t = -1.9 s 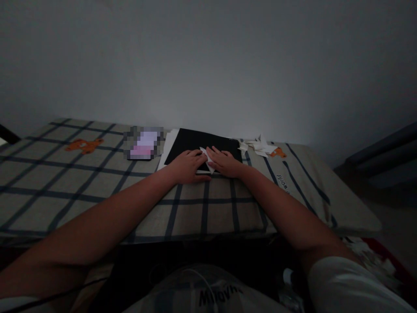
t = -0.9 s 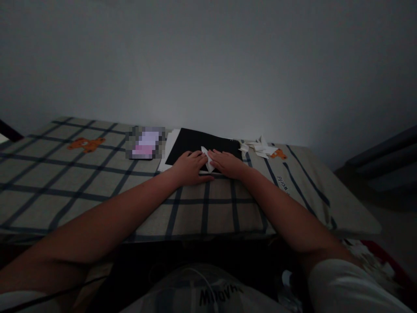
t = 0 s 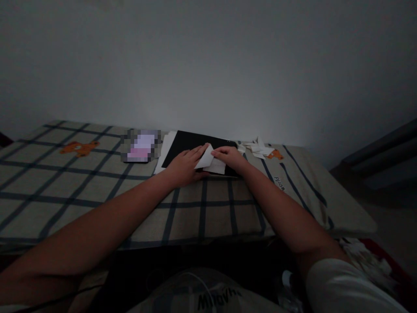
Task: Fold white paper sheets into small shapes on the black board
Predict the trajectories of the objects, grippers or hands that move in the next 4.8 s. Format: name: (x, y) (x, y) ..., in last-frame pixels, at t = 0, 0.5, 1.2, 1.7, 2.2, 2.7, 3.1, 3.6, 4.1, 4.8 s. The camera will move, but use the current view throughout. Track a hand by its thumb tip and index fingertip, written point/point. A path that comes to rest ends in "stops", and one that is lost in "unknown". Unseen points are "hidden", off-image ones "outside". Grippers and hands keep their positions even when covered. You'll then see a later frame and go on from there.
folded white paper: (210, 160) (207, 164) (208, 165) (207, 164) (209, 155) (205, 151) (200, 155) (201, 158) (201, 158) (202, 161)
left hand: (207, 173)/(211, 149) (205, 153)/(200, 143) (206, 155)/(200, 155) (206, 153)/(204, 156) (207, 159)/(204, 159) (202, 156)/(199, 143) (199, 159)/(196, 143) (199, 162)/(204, 155) (200, 165)/(205, 156) (204, 170)/(205, 157)
right hand: (211, 153)/(211, 155) (206, 158)/(206, 154) (206, 156)/(206, 154) (207, 152)/(208, 156) (210, 147)/(211, 144) (209, 152)/(214, 136) (203, 163)/(199, 155) (204, 164)/(202, 163) stops

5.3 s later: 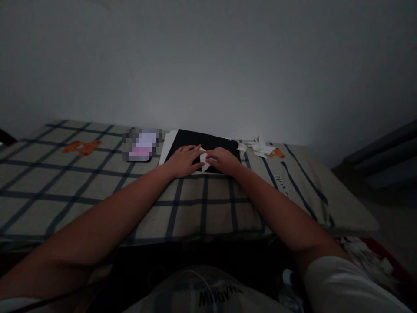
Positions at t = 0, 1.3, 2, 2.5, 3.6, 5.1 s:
left hand: (204, 164)/(205, 152) (207, 167)/(205, 152) (206, 168)/(205, 153) (207, 172)/(206, 152) (196, 162)/(203, 158) (204, 166)/(208, 160)
right hand: (207, 161)/(205, 160) (208, 164)/(205, 164) (207, 163)/(203, 157) (205, 170)/(202, 159) (211, 167)/(206, 162) (215, 157)/(210, 151)

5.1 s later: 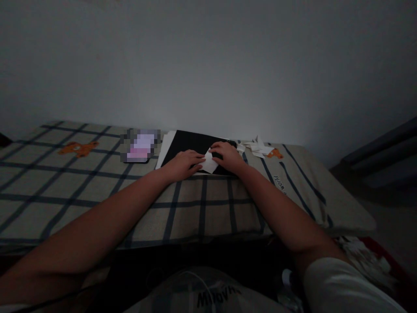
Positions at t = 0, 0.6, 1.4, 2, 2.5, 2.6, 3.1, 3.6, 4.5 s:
left hand: (202, 166)/(207, 160) (202, 167)/(207, 164) (203, 170)/(202, 165) (203, 172)/(205, 168) (203, 172)/(204, 169) (203, 172)/(205, 169) (204, 173)/(206, 172) (205, 172)/(206, 173) (200, 153)/(201, 146)
right hand: (214, 158)/(209, 151) (214, 166)/(207, 160) (215, 163)/(212, 165) (213, 162)/(211, 163) (213, 159)/(212, 160) (213, 159)/(212, 160) (213, 158)/(212, 160) (214, 156)/(213, 157) (210, 155)/(208, 157)

